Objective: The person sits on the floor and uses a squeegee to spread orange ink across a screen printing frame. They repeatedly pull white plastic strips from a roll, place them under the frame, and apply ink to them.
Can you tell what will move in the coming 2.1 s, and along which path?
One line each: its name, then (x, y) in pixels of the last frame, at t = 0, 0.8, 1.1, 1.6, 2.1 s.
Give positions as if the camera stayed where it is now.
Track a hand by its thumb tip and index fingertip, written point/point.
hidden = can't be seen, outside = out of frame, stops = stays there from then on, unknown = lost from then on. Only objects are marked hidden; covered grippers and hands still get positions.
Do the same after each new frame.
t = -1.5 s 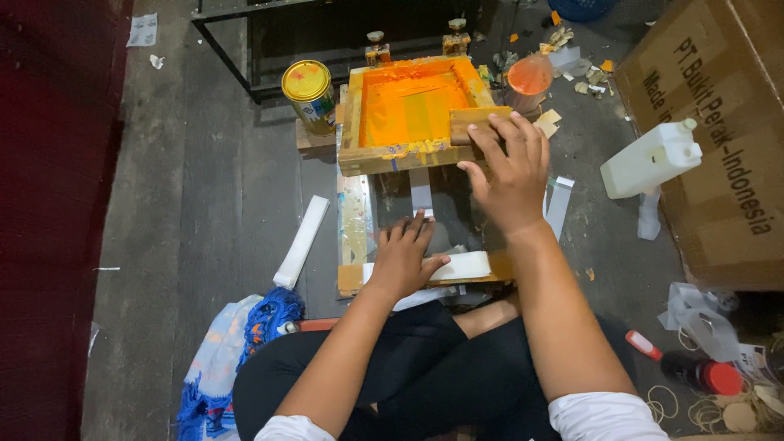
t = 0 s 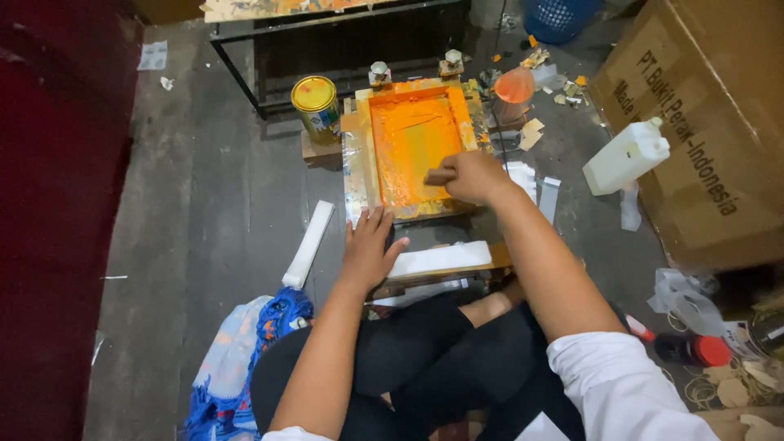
wooden squeegee: (451, 175) (437, 178) (442, 200) (442, 197) (430, 147)
left hand: (408, 238)/(392, 214) (410, 234)/(390, 205) (409, 239)/(390, 212) (409, 236)/(388, 212) (410, 225)/(389, 195)
right hand: (459, 184)/(449, 186) (437, 195)/(424, 169) (444, 217)/(425, 188) (444, 205)/(429, 188) (430, 161)/(421, 141)

